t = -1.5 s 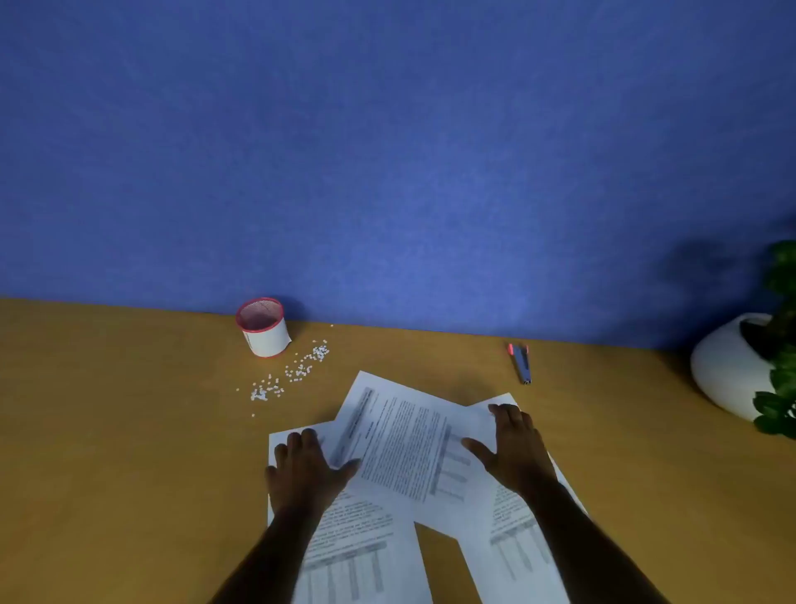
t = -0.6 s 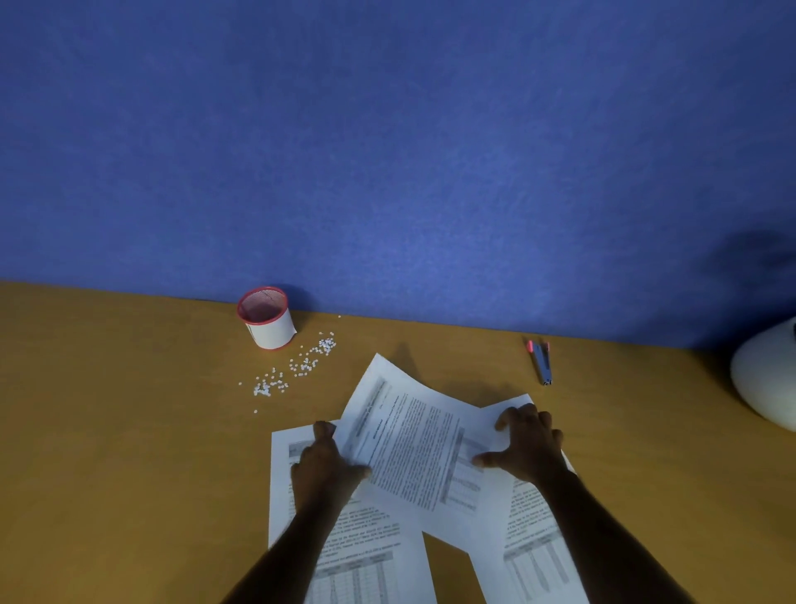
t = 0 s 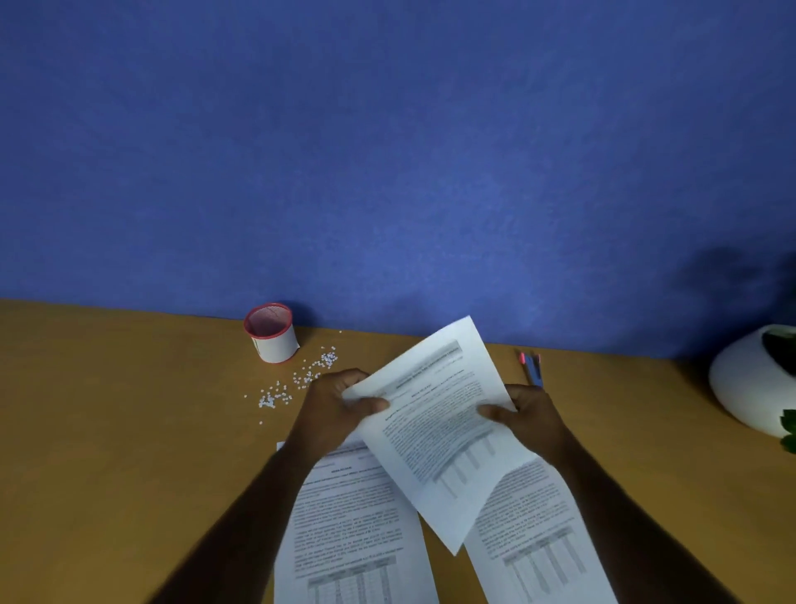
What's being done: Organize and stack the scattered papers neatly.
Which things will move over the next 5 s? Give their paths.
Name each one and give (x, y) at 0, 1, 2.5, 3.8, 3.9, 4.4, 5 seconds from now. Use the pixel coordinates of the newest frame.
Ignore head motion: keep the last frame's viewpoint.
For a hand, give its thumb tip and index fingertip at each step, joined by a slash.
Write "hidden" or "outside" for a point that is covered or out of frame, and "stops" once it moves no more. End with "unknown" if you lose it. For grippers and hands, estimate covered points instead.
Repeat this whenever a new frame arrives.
printed paper sheet: (442, 426) (480, 434) (441, 432) (394, 424) (380, 419) (393, 412) (378, 323)
printed paper sheet: (351, 529) (350, 521) (355, 379) (321, 363) (311, 359) (350, 348) (359, 354)
printed paper sheet: (522, 513) (522, 513) (522, 513) (523, 489) (529, 471) (481, 401) (443, 402)
left hand: (387, 402)/(384, 392) (322, 474)/(303, 437) (396, 392)/(378, 368) (350, 383)/(335, 362) (334, 378)/(320, 360) (380, 374)/(372, 351) (376, 361)/(381, 351)
right hand: (482, 414)/(479, 395) (518, 430)/(512, 425) (478, 424)/(480, 412) (552, 465)/(558, 465) (566, 450)/(571, 452) (527, 384)/(516, 371) (491, 395)/(484, 384)

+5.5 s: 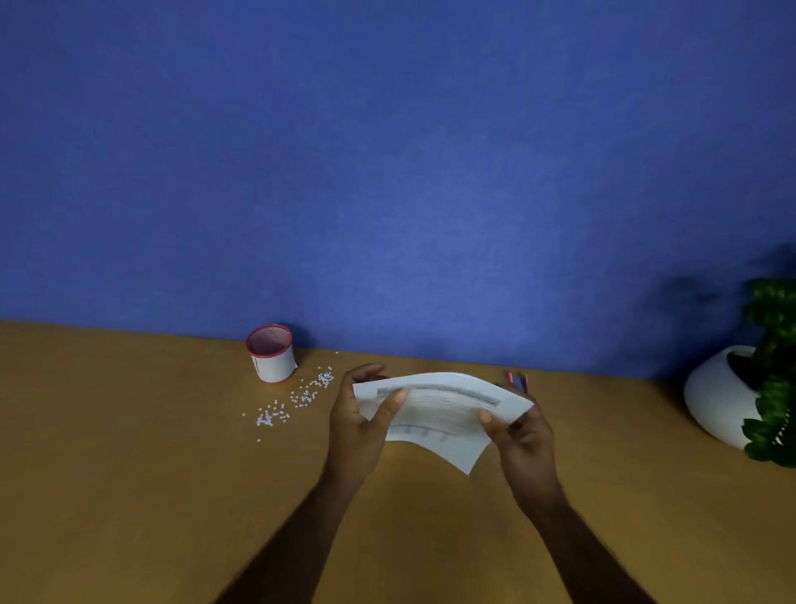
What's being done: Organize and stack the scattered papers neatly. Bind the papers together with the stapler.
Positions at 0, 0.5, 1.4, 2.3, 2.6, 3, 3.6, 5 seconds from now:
printed paper sheet: (440, 415) (436, 448) (436, 425) (429, 392) (434, 389) (434, 398) (422, 411) (440, 406)
blue and pink stapler: (517, 384) (517, 384) (517, 384) (517, 384) (518, 381) (525, 367) (441, 313) (451, 315)
left hand: (400, 391)/(382, 369) (397, 414)/(383, 397) (392, 416)/(387, 402) (389, 361)/(377, 351) (394, 358)/(379, 347) (397, 363)/(384, 353) (401, 367)/(396, 360) (420, 329)/(416, 352)
right hand: (483, 415)/(489, 391) (482, 432)/(477, 418) (473, 433)/(476, 415) (519, 376)/(533, 384) (519, 379)/(526, 385) (523, 376)/(536, 366) (416, 328)/(415, 308) (431, 329)/(423, 308)

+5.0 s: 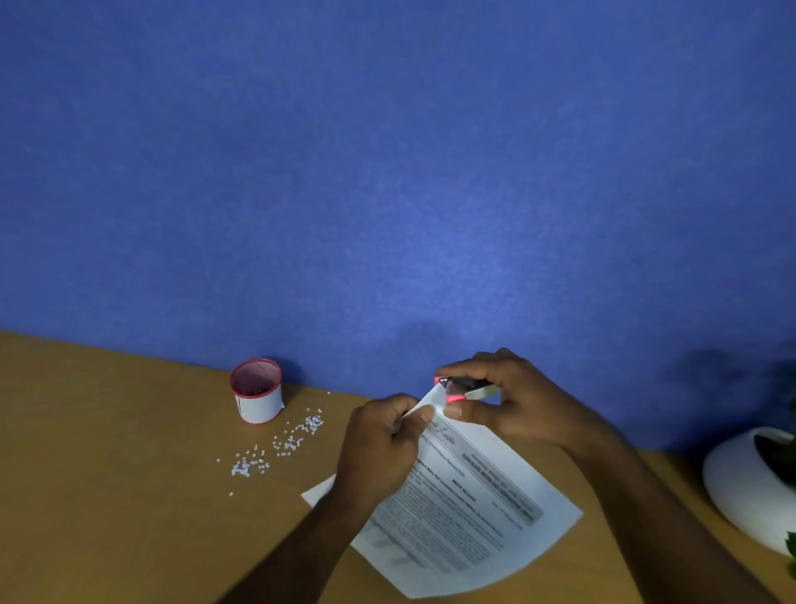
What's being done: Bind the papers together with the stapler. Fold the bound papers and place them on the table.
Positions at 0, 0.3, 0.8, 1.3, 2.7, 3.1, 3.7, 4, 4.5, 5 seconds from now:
printed paper sheet: hidden hidden hidden hidden hidden hidden hidden hidden (455, 408) (449, 428)
printed paper sheet: (448, 504) (449, 509) (453, 514) (447, 516) (442, 449) (444, 447) (447, 420) (469, 392) hidden hidden
blue and pink stapler: (466, 390) (463, 399) (468, 405) (466, 414) (523, 451) hidden hidden hidden (535, 462) (535, 462)
left hand: (429, 403)/(420, 424) (437, 406)/(427, 426) (447, 410)/(436, 432) (442, 415)/(436, 434) (393, 382)/(407, 394) (392, 382)/(407, 390) (388, 363)/(369, 349) (481, 413)/(443, 364) (419, 396)/(423, 371) (396, 402)/(402, 380)
right hand: (443, 405)/(434, 377) (437, 418)/(430, 390) (443, 424)/(439, 407) (443, 436)/(438, 412) (521, 437)/(524, 463) (548, 400)/(499, 415) (500, 401)/(487, 394) (483, 381)/(468, 370) (468, 395)/(449, 382) (522, 336)/(540, 318)

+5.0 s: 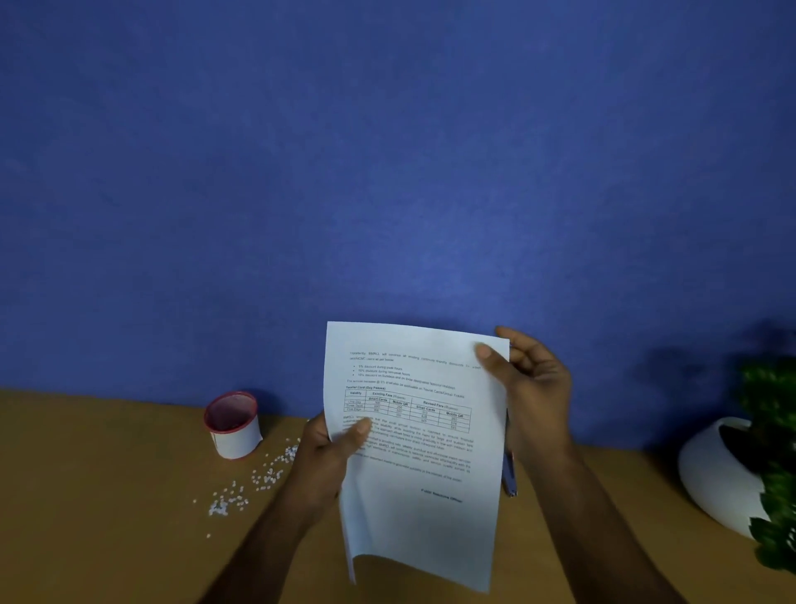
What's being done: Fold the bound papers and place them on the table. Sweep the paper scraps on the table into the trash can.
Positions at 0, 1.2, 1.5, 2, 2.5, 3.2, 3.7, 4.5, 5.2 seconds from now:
printed paper sheet: (417, 446) (417, 448) (414, 411) hidden hidden hidden hidden hidden hidden
printed paper sheet: hidden hidden hidden (415, 470) (439, 502) outside outside (484, 522) (484, 522)
left hand: (366, 425)/(370, 402) (378, 419)/(328, 384) (445, 432)/(423, 410) (406, 460)/(417, 433) (392, 482)/(399, 464) (461, 578)/(453, 582) outside (428, 561)/(402, 557) (224, 545)/(189, 523)
right hand: (478, 350)/(494, 331) (449, 415)/(443, 409) (427, 423)/(409, 434) (458, 439)/(459, 429) (488, 486)/(488, 476) (563, 592)/(570, 584) outside (534, 554)/(551, 543) (317, 502)/(346, 450)

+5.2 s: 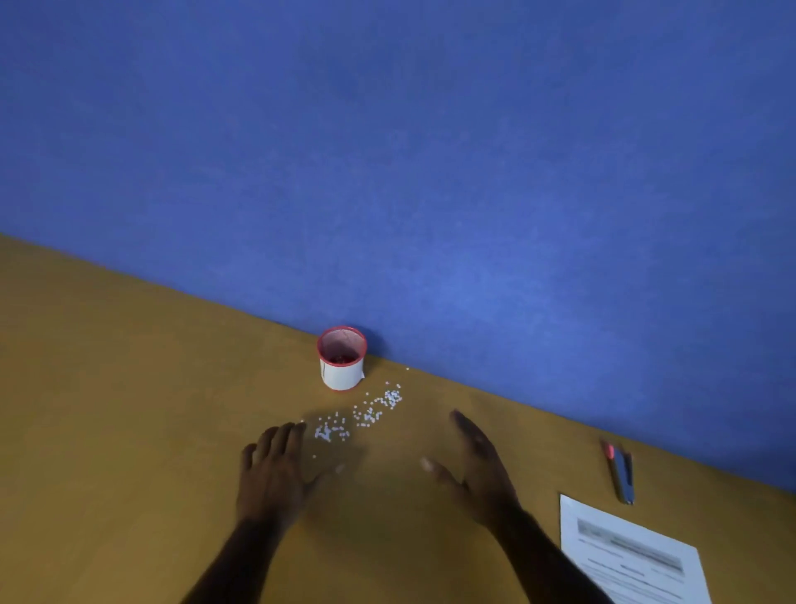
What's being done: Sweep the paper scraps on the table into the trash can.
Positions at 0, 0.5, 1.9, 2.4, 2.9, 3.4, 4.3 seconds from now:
white paper scraps: (361, 413) (359, 413) (335, 425) (355, 414) (361, 416) (367, 417) (357, 412)
left hand: (333, 472)/(300, 441) (290, 455)/(248, 411) (288, 446)/(245, 407) (262, 433)/(246, 407) (254, 439)/(244, 410) stops
right hand: (428, 459)/(455, 411) (381, 410)/(410, 381) (332, 448)/(366, 400) (293, 513)/(302, 436) (274, 476)/(310, 420) (294, 451)/(343, 409) (296, 482)/(322, 421)

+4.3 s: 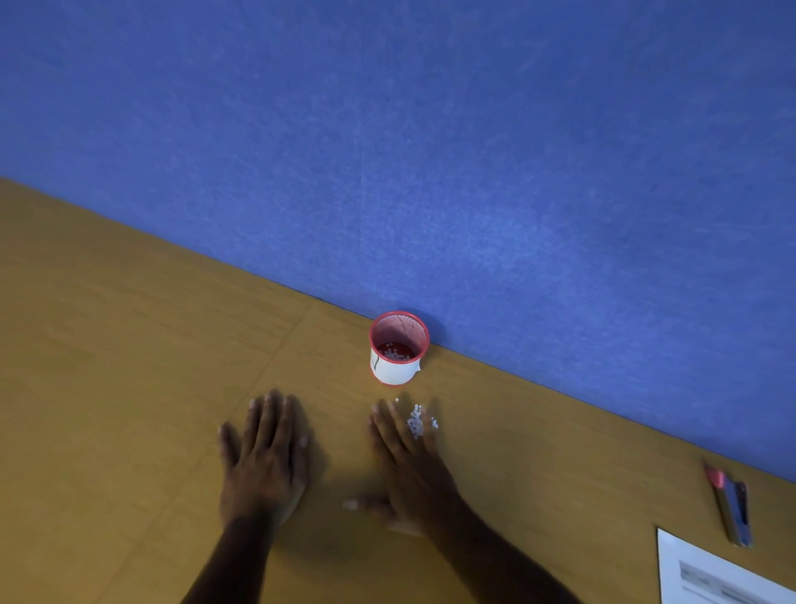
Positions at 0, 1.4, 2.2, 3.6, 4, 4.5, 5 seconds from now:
white paper scraps: (419, 420) (435, 430) stops
left hand: (300, 442)/(285, 404) (302, 440)/(285, 404) (315, 441)/(285, 406) (340, 438)/(321, 401) stops
right hand: (349, 497)/(374, 422) (405, 461)/(465, 417) (428, 459)/(424, 418) (415, 328)/(416, 316) (407, 339)/(388, 332) (404, 340)/(387, 322) (446, 431)/(431, 402)

